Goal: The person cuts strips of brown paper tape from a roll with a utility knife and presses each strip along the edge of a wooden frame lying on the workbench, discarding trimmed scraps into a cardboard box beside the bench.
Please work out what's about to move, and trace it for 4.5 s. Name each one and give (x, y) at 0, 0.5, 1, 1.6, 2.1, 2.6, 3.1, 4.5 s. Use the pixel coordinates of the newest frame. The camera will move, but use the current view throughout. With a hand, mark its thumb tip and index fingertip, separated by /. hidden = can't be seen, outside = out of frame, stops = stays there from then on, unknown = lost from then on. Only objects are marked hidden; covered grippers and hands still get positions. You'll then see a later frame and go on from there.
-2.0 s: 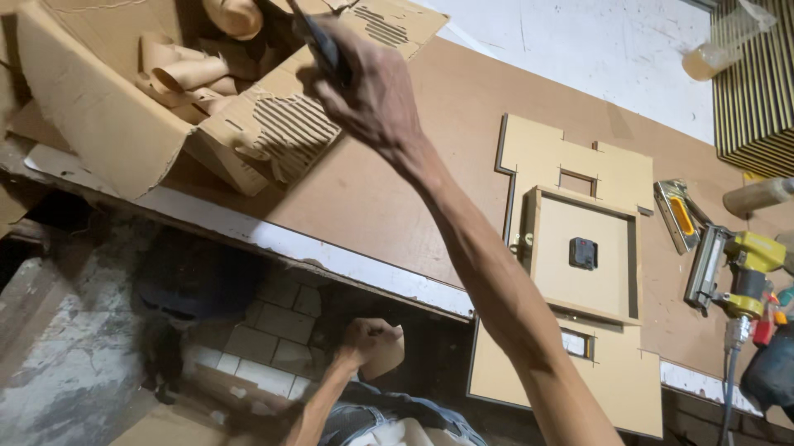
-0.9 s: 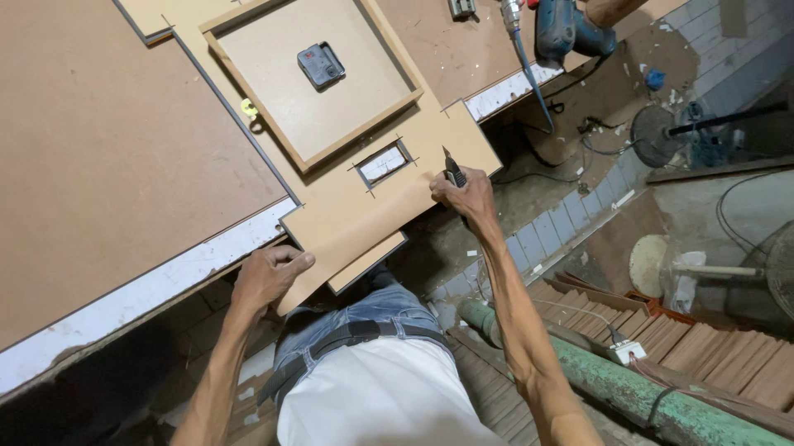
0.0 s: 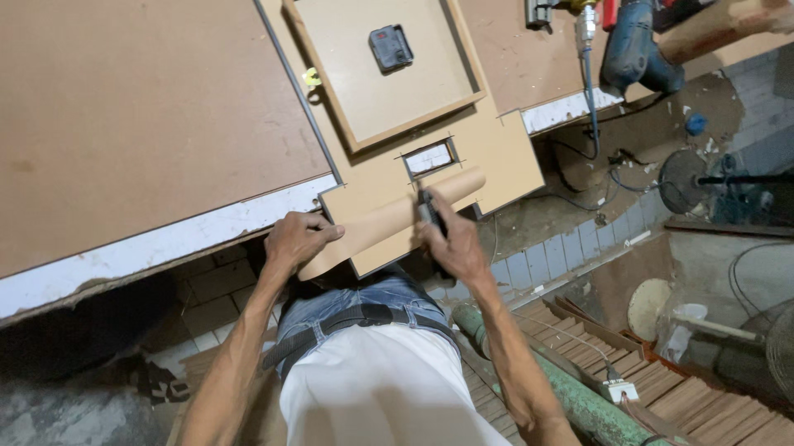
black utility knife: (432, 216) (359, 252) (394, 211) (335, 219) outside (354, 220) (482, 184) (356, 253)
brown paper tape roll: (321, 260) (327, 262) (326, 255) (302, 255) (270, 275) (314, 257) (317, 265) (324, 262)
brown paper tape strip: hidden (417, 204) (303, 210) (260, 236) hidden hidden hidden hidden
left hand: (343, 233)/(332, 235) (350, 231)/(339, 232) (346, 228)/(336, 228) (302, 219)/(298, 218) (272, 239)/(276, 241) (317, 227)/(320, 230) (337, 241)/(327, 241) (349, 231)/(338, 232)
right hand: (421, 223)/(427, 187) (364, 268)/(355, 227) (399, 235)/(385, 176) (306, 235)/(314, 233) outside (333, 237)/(333, 237) (451, 189)/(456, 190) (361, 269)/(352, 227)

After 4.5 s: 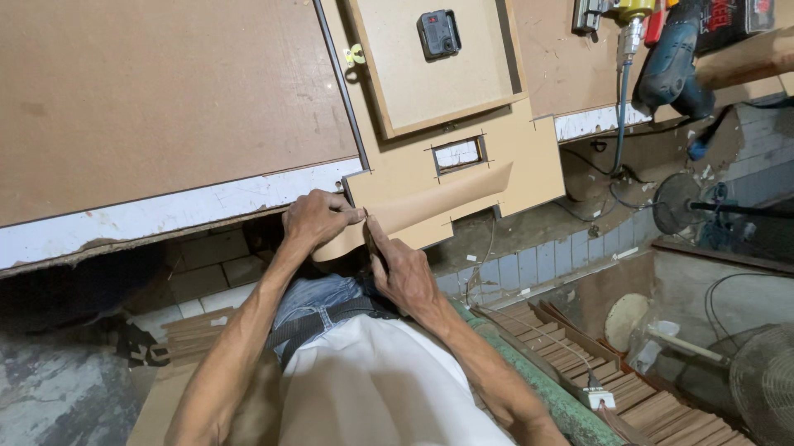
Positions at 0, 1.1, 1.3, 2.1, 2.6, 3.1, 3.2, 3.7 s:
black utility knife: (373, 242) outside outside (406, 211) (515, 179) (518, 172) (522, 170) (409, 229)
brown paper tape roll: (336, 245) (322, 241) (312, 251) (355, 246) (333, 252) stops
brown paper tape strip: (440, 198) outside hidden hidden hidden hidden hidden hidden
left hand: (366, 217)/(352, 216) (347, 211)/(339, 211) (332, 218)/(326, 220) (372, 219)/(365, 220) (354, 227)/(339, 229) (349, 225)/(332, 225) (350, 224)/(333, 225) (358, 223)/(344, 222)
right hand: (375, 258)/(372, 215) (177, 12)/(202, 11) unknown

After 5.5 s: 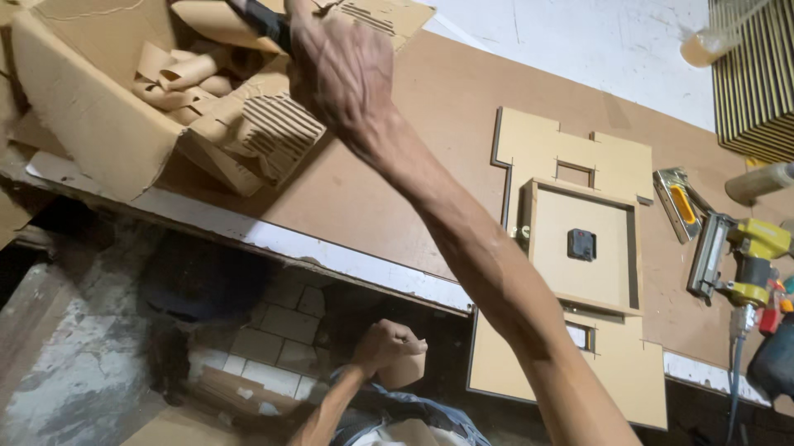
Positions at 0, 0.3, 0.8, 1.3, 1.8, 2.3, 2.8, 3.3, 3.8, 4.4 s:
black utility knife: (264, 21) (445, 261) (504, 382) (625, 395) (624, 399) (472, 379) (501, 431) (561, 352) outside (482, 343)
brown paper tape roll: (402, 367) (408, 361) (449, 385) (426, 371) (427, 366) (429, 371) (433, 371) (441, 365) (380, 351) (433, 362)
brown paper tape strip: (221, 22) (171, 56) hidden hidden hidden hidden hidden hidden hidden hidden
brown paper tape strip: hidden hidden hidden hidden hidden (537, 378) (537, 378) (539, 334) outside hidden
left hand: (427, 344)/(420, 344) (425, 335)/(421, 339) (468, 380)/(459, 371) (447, 359)/(431, 359) (450, 358)/(433, 354) (461, 359)/(447, 355) (462, 359)/(451, 356) (465, 347)/(454, 347) (400, 322)/(396, 328) (445, 339)/(443, 343)
right hand: (290, 18)/outside (426, 274)/(425, 268) (483, 384)/(481, 383) (602, 386)/(601, 389) (596, 387)/(609, 400) (468, 399)/(483, 359) (494, 435)/(509, 389) (551, 360)/(558, 354) outside (461, 361)/(462, 359)

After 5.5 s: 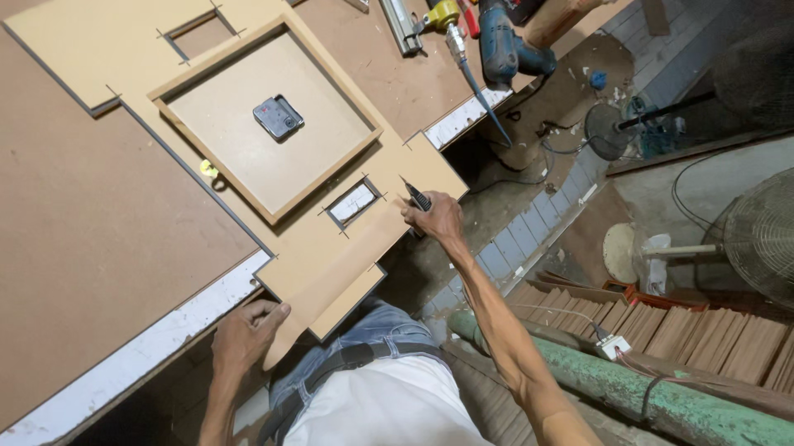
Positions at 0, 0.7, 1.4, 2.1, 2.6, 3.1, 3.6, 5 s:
black utility knife: (418, 198) (376, 253) (349, 346) (252, 151) outside (319, 278) (422, 197) (316, 314)
brown paper tape roll: (283, 342) (289, 335) (297, 331) (248, 350) (230, 364) (290, 330) (277, 346) (292, 325)
brown paper tape strip: hidden hidden (353, 258) (192, 172) hidden hidden hidden hidden
left hand: (289, 306)/(282, 315) (296, 303)/(287, 309) (302, 300)/(296, 302) (241, 315)/(245, 321) (217, 341)/(222, 337) (286, 300)/(289, 299) (285, 312)/(279, 325) (300, 292)/(291, 298)
right hand: (392, 203)/(403, 199) (374, 261)/(369, 227) (347, 347)/(322, 309) (237, 183)/(226, 153) outside (305, 304)/(307, 301) (404, 207)/(410, 207) (323, 324)/(306, 291)

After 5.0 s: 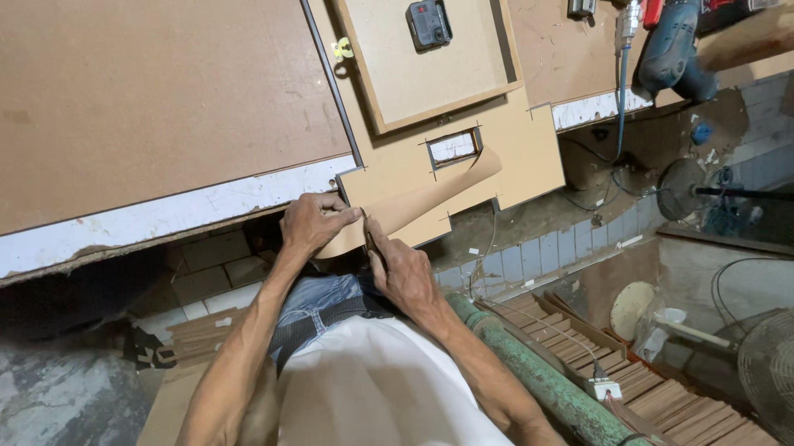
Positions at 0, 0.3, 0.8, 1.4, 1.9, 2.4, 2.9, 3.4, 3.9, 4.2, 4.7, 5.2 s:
black utility knife: (372, 242) (414, 270) (462, 148) outside (382, 197) (476, 186) (513, 169) (514, 169) (368, 239) (367, 236) (441, 185) (486, 163)
brown paper tape roll: (340, 242) (343, 240) (312, 240) (278, 260) (332, 236) (331, 250) (326, 248) (329, 244) (335, 243) (336, 242) (336, 238) (321, 234)
brown paper tape strip: (434, 195) (434, 195) (434, 123) hidden hidden hidden hidden hidden hidden hidden hidden hidden
brown paper tape strip: hidden hidden hidden hidden hidden hidden hidden hidden (435, 192) (435, 192) (419, 198) (410, 184)
left hand: (360, 214)/(347, 216) (361, 215)/(349, 215) (326, 211)/(322, 216) (280, 231)/(282, 233) (340, 206)/(340, 207) (354, 225)/(343, 226) (344, 222)/(330, 227) (347, 217)/(336, 219) (355, 213)/(346, 214) (355, 209)/(347, 209) (357, 210)/(346, 211) (322, 203)/(322, 209)
right hand: (373, 254)/(373, 216) (411, 279)/(402, 230) (447, 164)/(454, 144) outside (355, 220)/(357, 217) (451, 186)/(455, 187) (490, 167)/(497, 172) (490, 172)/(505, 166) (372, 255)/(369, 207) (372, 257)/(368, 210) (444, 202)/(449, 159) (479, 174)/(488, 161)

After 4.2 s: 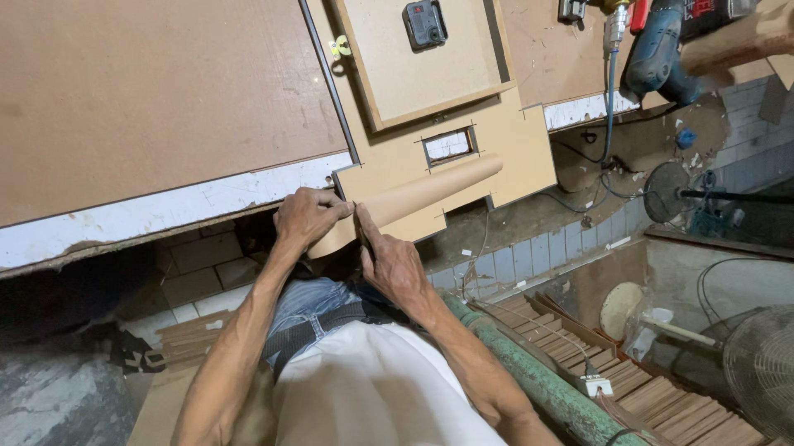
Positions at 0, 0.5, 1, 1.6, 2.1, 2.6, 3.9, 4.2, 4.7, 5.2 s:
black utility knife: (363, 233) (436, 184) (480, 162) hidden (532, 157) outside (642, 179) (643, 172) (661, 157) (660, 152)
brown paper tape roll: (331, 240) (332, 236) (317, 232) (219, 282) (382, 244) (506, 214) (628, 204) (629, 198) (648, 180) (646, 180)
brown paper tape strip: (429, 190) (414, 196) (406, 182) hidden hidden hidden hidden hidden hidden hidden
left hand: (351, 207)/(343, 208) (353, 208)/(342, 209) (318, 201)/(318, 207) (194, 265)/(202, 255) (369, 213)/(374, 219) (519, 208)/(507, 215) (621, 198)/(615, 202) (618, 191)/(613, 199) (641, 171)/(633, 181) (639, 167)/(629, 174)
right hand: (368, 255)/(365, 208) (439, 200)/(444, 158) (473, 173)/(482, 160) unknown

